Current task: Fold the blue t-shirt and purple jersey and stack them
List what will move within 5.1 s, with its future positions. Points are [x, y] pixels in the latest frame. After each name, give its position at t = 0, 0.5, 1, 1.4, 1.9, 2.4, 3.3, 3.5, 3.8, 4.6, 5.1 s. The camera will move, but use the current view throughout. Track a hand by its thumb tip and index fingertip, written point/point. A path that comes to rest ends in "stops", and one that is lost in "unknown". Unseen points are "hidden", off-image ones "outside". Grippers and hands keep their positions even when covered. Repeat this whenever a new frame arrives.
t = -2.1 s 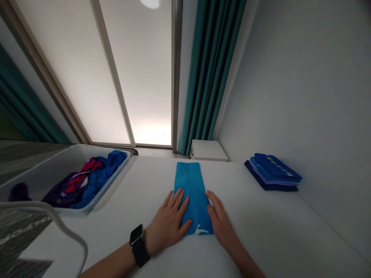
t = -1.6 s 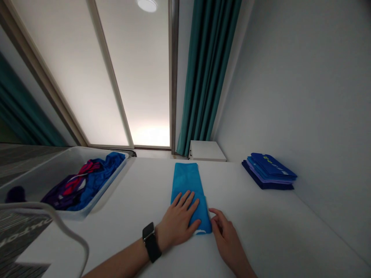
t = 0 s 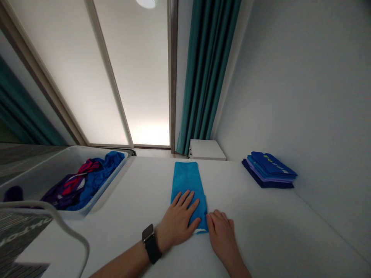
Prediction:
light blue t-shirt with white print: [189, 195] [189, 195] [190, 195] [187, 195] [188, 194] [189, 200] [190, 203] [189, 216] [189, 208] [189, 205] [189, 204]
left hand: [200, 220]/[201, 201] [199, 220]/[201, 200] [182, 215]/[187, 196] [169, 205]/[178, 190] [160, 219]/[180, 197] [176, 223]/[184, 210] [177, 207]/[173, 189] [172, 212]/[171, 194] [176, 183]/[179, 186] [171, 182]/[176, 184] [177, 184]/[179, 184]
right hand: [209, 214]/[207, 226] [214, 215]/[213, 227] [202, 239]/[194, 215] [196, 241]/[185, 217] [191, 222]/[180, 209] [193, 232]/[189, 229] [185, 184]/[185, 186] [185, 191]/[187, 196] [186, 182]/[188, 190] [185, 181]/[186, 185] [191, 179]/[188, 182]

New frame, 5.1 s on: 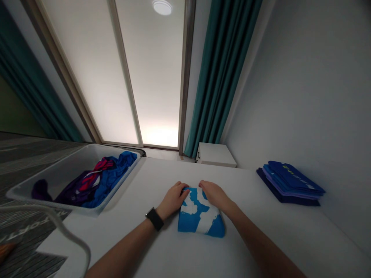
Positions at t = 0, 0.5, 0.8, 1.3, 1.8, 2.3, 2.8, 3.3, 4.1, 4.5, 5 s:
light blue t-shirt with white print: [200, 212] [197, 211] [197, 211] [200, 212] [198, 210] [200, 201] [204, 200] stops
left hand: [189, 190]/[190, 190] [188, 188]/[191, 190] [187, 188]/[190, 187] [203, 216]/[204, 198] [188, 194]/[192, 188] [178, 207]/[186, 196] [182, 213]/[189, 205] [181, 215]/[185, 217] [182, 214]/[185, 218] [181, 215]/[186, 218] [181, 217]/[190, 214]
right hand: [202, 186]/[199, 188] [184, 217]/[191, 193] [188, 214]/[191, 194] [204, 207]/[204, 192] [201, 201]/[199, 186] [198, 205]/[194, 191] [193, 212]/[190, 200] [199, 205]/[192, 197] [202, 209]/[195, 199] [197, 209]/[196, 205] [201, 205]/[197, 203]

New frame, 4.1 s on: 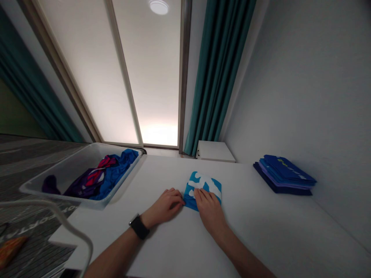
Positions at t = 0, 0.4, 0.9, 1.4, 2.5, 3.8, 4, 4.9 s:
left hand: [183, 204]/[185, 208] [182, 204]/[186, 208] [182, 206]/[190, 204] [182, 204]/[185, 206] [180, 200]/[181, 203] [181, 200]/[182, 205] [182, 203]/[181, 205] [211, 219]/[212, 217]
right hand: [201, 199]/[194, 191] [196, 200]/[195, 196] [200, 196]/[197, 195] [198, 200]/[193, 193] [213, 217]/[198, 199] [219, 217]/[212, 213] [218, 217]/[212, 212] [220, 220]/[213, 210]

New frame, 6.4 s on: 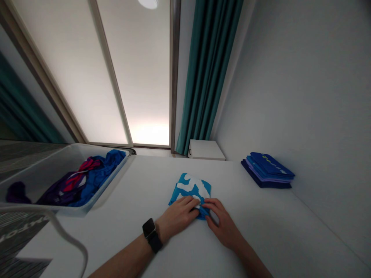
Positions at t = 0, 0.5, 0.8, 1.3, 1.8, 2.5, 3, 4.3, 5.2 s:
left hand: [199, 214]/[196, 214] [201, 214]/[198, 214] [201, 216]/[198, 217] [181, 194]/[185, 190] [169, 184]/[174, 183] [169, 181]/[173, 171] [193, 214]/[189, 185] [181, 178]/[181, 174] [180, 197]/[170, 174]
right hand: [209, 215]/[201, 207] [208, 219]/[202, 207] [211, 220]/[202, 208] [212, 217]/[203, 212] [193, 189]/[189, 180] [179, 191]/[179, 178] [189, 195]/[189, 181] [207, 195]/[200, 193] [193, 184]/[194, 177]

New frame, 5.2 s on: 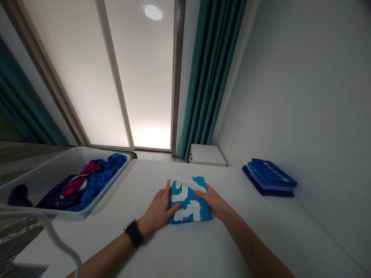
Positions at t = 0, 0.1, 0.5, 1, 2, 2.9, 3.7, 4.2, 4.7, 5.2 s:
light blue t-shirt with white print: [190, 200] [190, 197] [191, 193] [190, 192] [185, 207] [225, 197] [272, 164] [269, 165] [270, 164] [273, 163]
left hand: [180, 204]/[170, 180] [181, 198]/[167, 177] [181, 184]/[184, 182] [182, 186]/[181, 180] [179, 186]/[179, 191] [218, 177]/[214, 182] [264, 152]/[261, 157] [267, 154]/[255, 154] [271, 158]/[254, 150] [277, 167]/[273, 159]
right hand: [193, 191]/[194, 184] [194, 189]/[195, 181] [196, 185]/[197, 177] [197, 189]/[197, 182] [195, 188]/[192, 190] [232, 194]/[227, 188] [280, 159]/[280, 159] [277, 164]/[277, 161] [281, 164]/[277, 162] [292, 177]/[280, 166]

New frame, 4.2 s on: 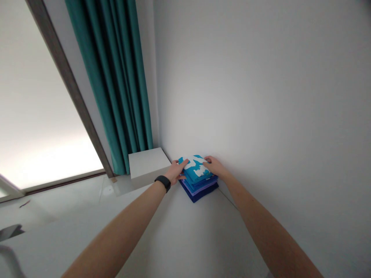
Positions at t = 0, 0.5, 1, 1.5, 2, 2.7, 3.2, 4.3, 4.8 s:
left hand: [190, 159]/[183, 160] [194, 163]/[181, 156] [198, 175]/[195, 165] [197, 177]/[198, 173] [197, 179]/[198, 176] [195, 179]/[198, 179] [196, 173]/[190, 160] [196, 173]/[192, 163] [198, 176]/[190, 164]
right hand: [202, 164]/[202, 160] [205, 163]/[202, 161] [213, 175]/[204, 166] [218, 173]/[209, 164] [221, 170]/[215, 167] [197, 164]/[193, 159] [193, 169]/[189, 161] [202, 154]/[198, 152] [193, 165]/[191, 159]

